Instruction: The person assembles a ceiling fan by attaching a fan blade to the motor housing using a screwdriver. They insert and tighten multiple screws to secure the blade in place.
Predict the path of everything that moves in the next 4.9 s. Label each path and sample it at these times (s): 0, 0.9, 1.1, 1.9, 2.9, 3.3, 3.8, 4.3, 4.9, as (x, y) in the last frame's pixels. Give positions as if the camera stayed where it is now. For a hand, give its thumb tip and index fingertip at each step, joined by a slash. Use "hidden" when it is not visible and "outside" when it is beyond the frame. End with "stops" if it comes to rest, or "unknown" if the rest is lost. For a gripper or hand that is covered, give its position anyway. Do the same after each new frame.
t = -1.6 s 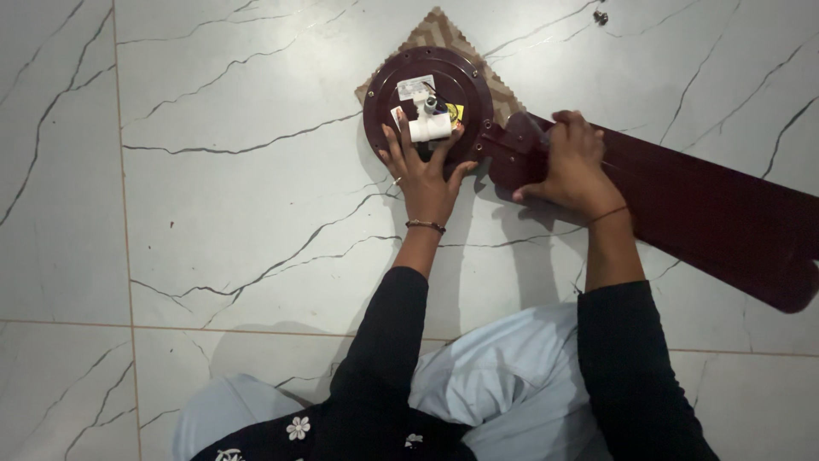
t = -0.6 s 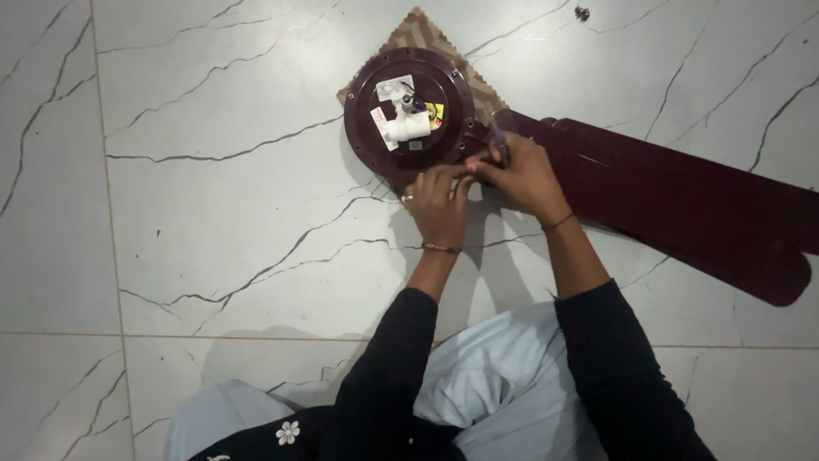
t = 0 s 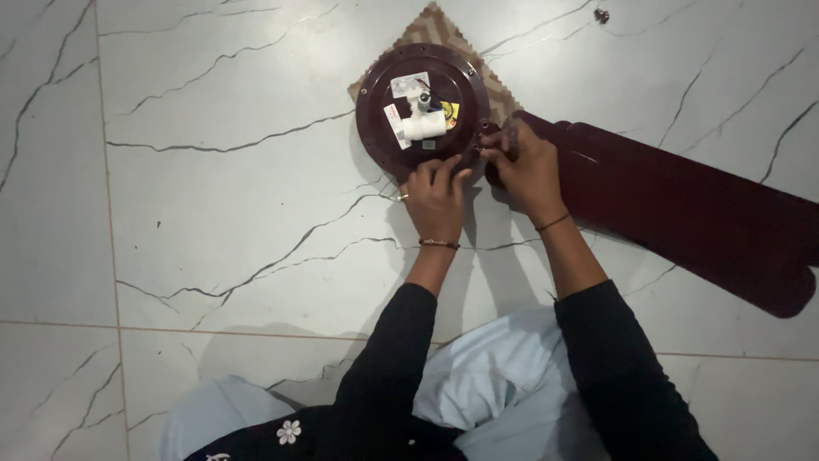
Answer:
clear-handled screwdriver with red cap: (512, 136) (515, 134) (519, 122) (512, 127) (497, 136) (475, 145) (484, 131) (509, 126) (505, 136)
left hand: (468, 170)/(455, 156) (485, 180)/(474, 180) (497, 176)/(487, 179) (494, 171)/(497, 174) (494, 180)/(491, 177) (490, 179)/(487, 168) (464, 164)/(417, 137) (448, 152)/(438, 136) (442, 163)/(427, 146)
right hand: (486, 148)/(504, 145) (491, 141)/(495, 133) (494, 137)/(504, 130) (487, 137)/(499, 128) (485, 142)/(485, 120) (490, 155)/(478, 137) (487, 146)/(483, 128) (520, 138)/(535, 115) (499, 147)/(506, 125)

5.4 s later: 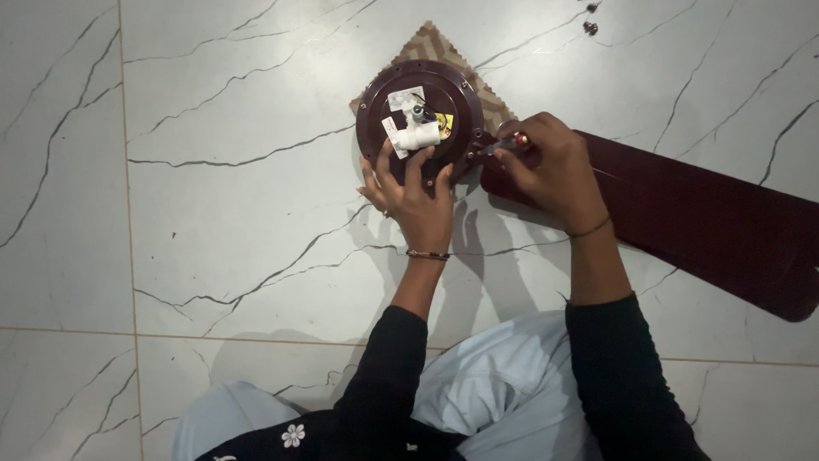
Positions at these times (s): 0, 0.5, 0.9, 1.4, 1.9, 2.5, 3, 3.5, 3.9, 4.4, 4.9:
clear-handled screwdriver with red cap: (502, 145) (506, 146) (495, 146) hidden hidden hidden (501, 139) (495, 136) stops
left hand: (450, 172)/(434, 153) (486, 166)/(524, 139) (501, 152)/(496, 136) (490, 147)/(510, 123) (504, 149)/(508, 128) (510, 141)/(508, 128) (509, 145)/(507, 137) (503, 146)/(497, 127) (504, 142)/(502, 125) (504, 139)/(485, 121) (502, 143)/(487, 123)
right hand: (495, 154)/(503, 135) (485, 161)/(501, 135) (494, 160)/(502, 139) (488, 151)/(501, 107) (494, 152)/(516, 79) (495, 157)/(534, 70) (495, 165)/(539, 71) (495, 148)/(543, 70) (495, 156)/(543, 65) (489, 142)/(538, 67) (492, 145)/(523, 78)

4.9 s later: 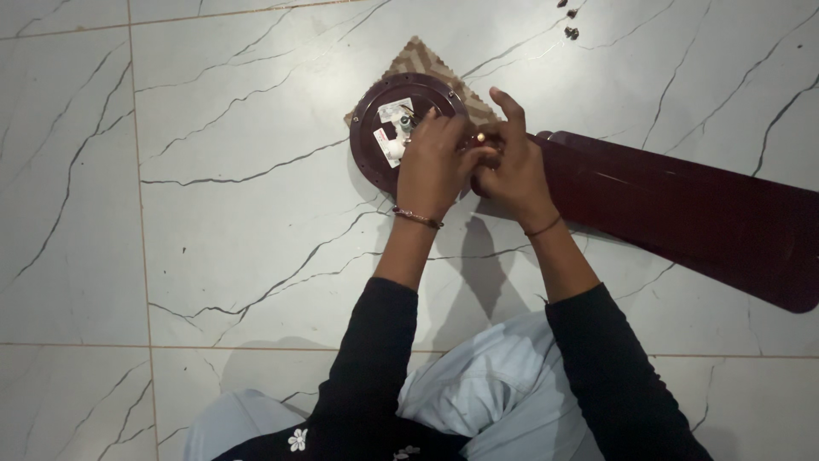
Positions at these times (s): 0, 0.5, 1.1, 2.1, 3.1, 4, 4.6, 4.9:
clear-handled screwdriver with red cap: (479, 140) (479, 142) (484, 139) (491, 156) (492, 147) (482, 154) stops
left hand: (486, 150)/(471, 131) (492, 155)/(474, 136) (458, 162)/(454, 130) (455, 190)/(461, 143) (455, 194)/(459, 143) (456, 191)/(460, 142) stops
right hand: (478, 152)/(500, 88) (480, 154)/(498, 83) (469, 158)/(475, 106) (464, 161)/(493, 126) (494, 149)/(505, 120) (465, 159)/(478, 140) (470, 156)/(481, 136) (467, 162)/(471, 137)

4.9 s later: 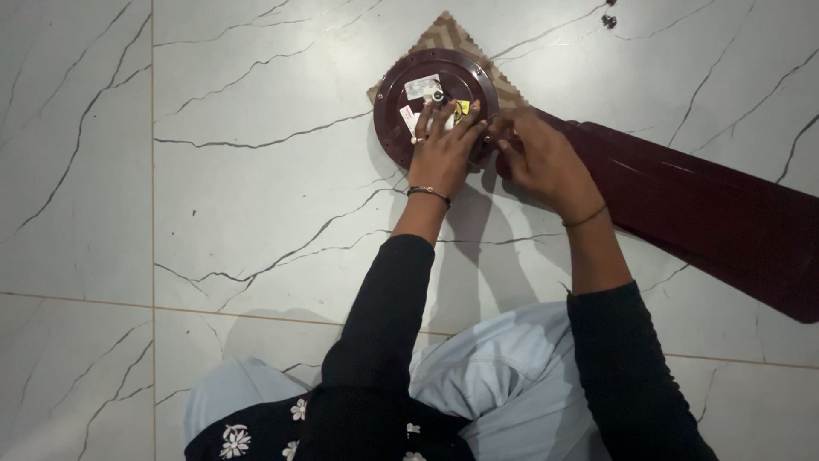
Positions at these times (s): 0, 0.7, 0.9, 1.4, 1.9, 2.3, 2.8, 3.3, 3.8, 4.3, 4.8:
left hand: (474, 167)/(485, 121) (473, 166)/(483, 121) (475, 166)/(483, 120) (473, 172)/(480, 123) (472, 157)/(486, 119) (466, 148)/(485, 120) (474, 161)/(485, 121) (475, 165)/(489, 120) (524, 153)/(509, 116) (505, 132)/(516, 118) (504, 147)/(513, 98)
right hand: (495, 139)/(502, 113) (501, 139)/(507, 115) (502, 145)/(508, 114) (486, 136)/(499, 110) (489, 140)/(516, 103) (488, 135)/(510, 101) (491, 132)/(513, 110) (497, 131)/(505, 113) (497, 134)/(500, 109) (500, 138)/(503, 112) (498, 143)/(509, 90)

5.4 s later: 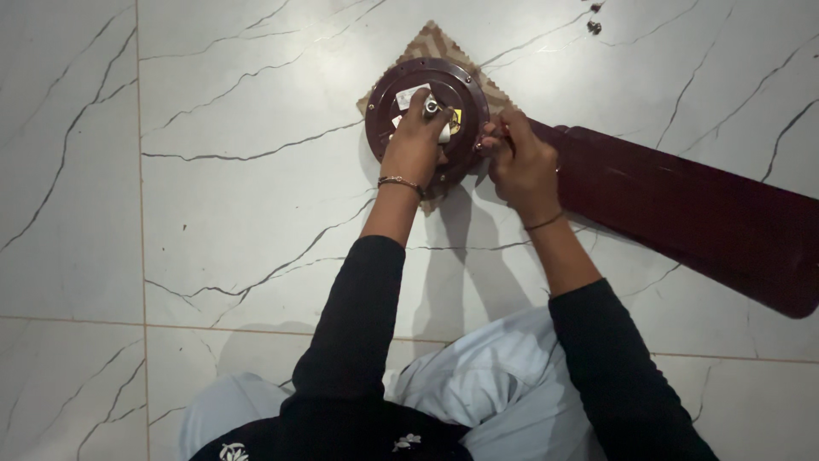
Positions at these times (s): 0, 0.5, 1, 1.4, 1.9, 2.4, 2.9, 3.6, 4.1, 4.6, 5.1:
clear-handled screwdriver with red cap: (496, 133) (491, 138) (496, 135) (496, 132) (561, 155) (598, 152) (599, 138) (610, 132) (559, 144) hidden hidden
left hand: (435, 157)/(452, 114) (431, 148)/(451, 113) (437, 158)/(452, 111) (434, 156)/(452, 110) (427, 149)/(443, 108) (561, 51)/(536, 58) (568, 8)/(578, 4) (487, 110)/(485, 114) (469, 94)/(477, 66) (460, 97)/(465, 73) (423, 107)/(423, 103)
right hand: (493, 132)/(496, 116) (491, 153)/(482, 131) (481, 134)/(489, 128) (484, 125)/(491, 126) (550, 152)/(561, 145) (620, 147)/(616, 148) (617, 132)/(619, 138) (625, 115)/(628, 119) (535, 150)/(568, 131) (515, 215)/(536, 134) (513, 213)/(538, 129)

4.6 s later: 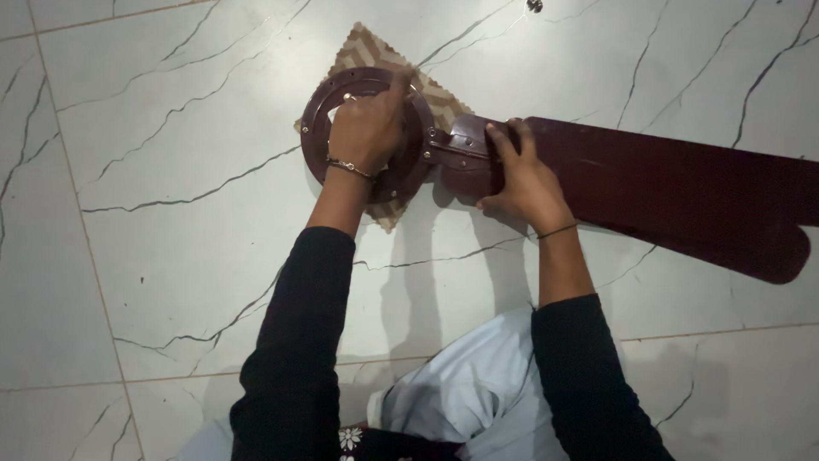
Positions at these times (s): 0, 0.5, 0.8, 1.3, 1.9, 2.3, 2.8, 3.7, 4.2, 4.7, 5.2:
left hand: (402, 102)/(403, 75) (355, 131)/(357, 124) (327, 146)/(335, 138) (334, 143)/(335, 134) (334, 143)/(335, 132) (335, 144)/(335, 133) (336, 142)/(337, 131) (359, 134)/(355, 127) (426, 125)/(426, 128) stops
right hand: (482, 217)/(491, 127) (479, 215)/(492, 122) (481, 212)/(488, 122) (481, 217)/(486, 125) (477, 217)/(489, 124) (478, 220)/(491, 130) (476, 218)/(493, 128) (477, 149)/(525, 98) (496, 131)/(544, 84) stops

